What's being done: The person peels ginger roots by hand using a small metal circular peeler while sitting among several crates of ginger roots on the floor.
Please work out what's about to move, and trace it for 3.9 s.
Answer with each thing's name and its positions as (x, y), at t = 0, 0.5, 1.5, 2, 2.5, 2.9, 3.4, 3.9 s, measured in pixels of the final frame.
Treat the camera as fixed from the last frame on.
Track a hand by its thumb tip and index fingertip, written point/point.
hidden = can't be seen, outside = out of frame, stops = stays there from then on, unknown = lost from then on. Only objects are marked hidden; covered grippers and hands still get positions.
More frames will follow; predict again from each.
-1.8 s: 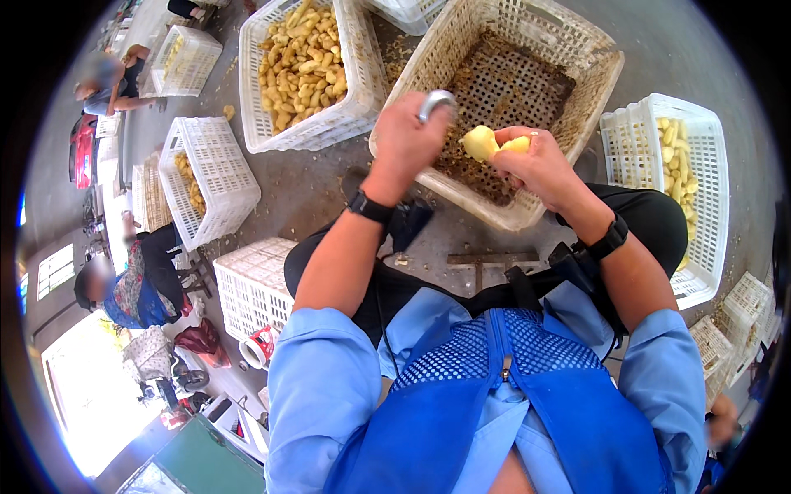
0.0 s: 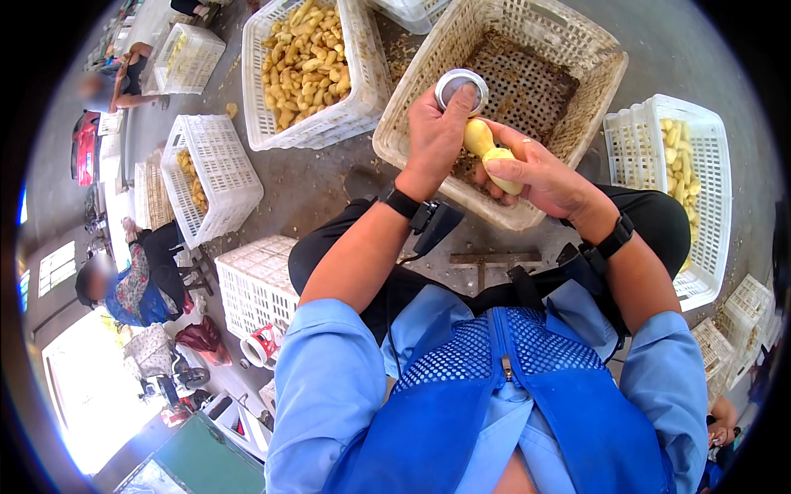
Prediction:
small round metal peeler: (461, 93) (469, 113) (475, 126) (435, 103) (472, 121) (439, 108) (432, 110) (441, 107)
knobby yellow ginger root: (491, 152) (496, 147) (507, 143) (504, 158) (504, 151) (501, 147) (497, 148) (496, 143)
left hand: (472, 88)/(477, 91) (478, 114)/(469, 117) (476, 125)/(475, 122) (456, 110)/(451, 112) (473, 117)/(467, 125) (454, 109)/(457, 117) (450, 102)/(455, 114) (449, 105)/(453, 114)
right hand: (491, 163)/(471, 138) (481, 166)/(479, 146) (504, 167)/(507, 144) (509, 177)/(506, 145) (506, 170)/(510, 138) (503, 170)/(500, 131) (498, 167)/(494, 125) (494, 167)/(489, 131)

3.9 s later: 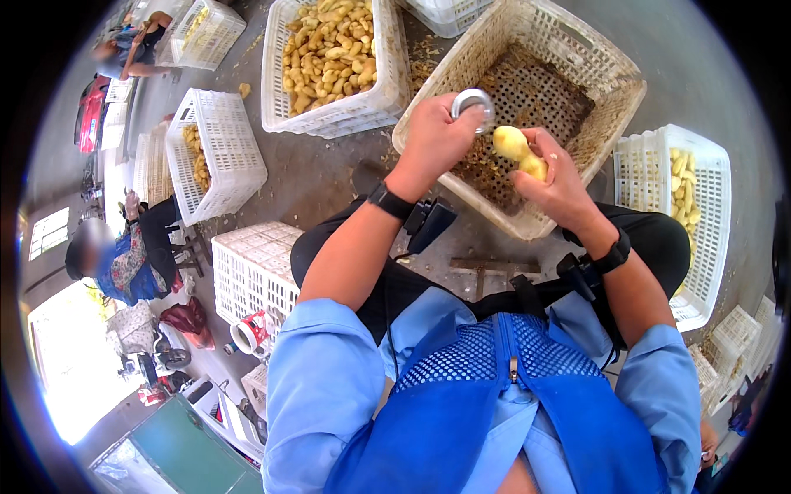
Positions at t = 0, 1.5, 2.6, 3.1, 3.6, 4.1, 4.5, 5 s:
small round metal peeler: (472, 110) (446, 109) (517, 143) (522, 142) (468, 99) (493, 113) (450, 101) (480, 106)
knobby yellow ginger root: (520, 152) (502, 145) (514, 134) (519, 138) (526, 138) (529, 145) (522, 145) (520, 148)
left hand: (481, 109)/(482, 118) (463, 105)/(467, 111) (524, 148)/(522, 136) (517, 150)/(514, 141) (483, 102)/(477, 108) (498, 110)/(495, 111) (470, 99)/(470, 105) (493, 109)/(491, 112)
right hand: (516, 174)/(514, 139) (501, 161)/(495, 143) (491, 164)/(511, 126) (499, 159)/(517, 128) (514, 147)/(508, 135) (531, 142)/(518, 144) (522, 159)/(508, 143) (513, 168)/(503, 143)

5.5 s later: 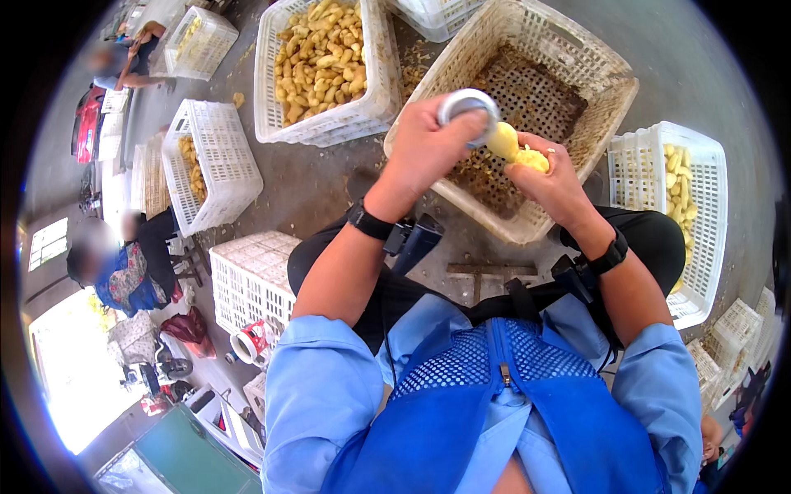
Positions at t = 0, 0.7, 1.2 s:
knobby yellow ginger root: (514, 149) (500, 160) (508, 152)
right hand: (508, 171)/(496, 149) (490, 171)/(480, 154) (497, 161)/(508, 134)

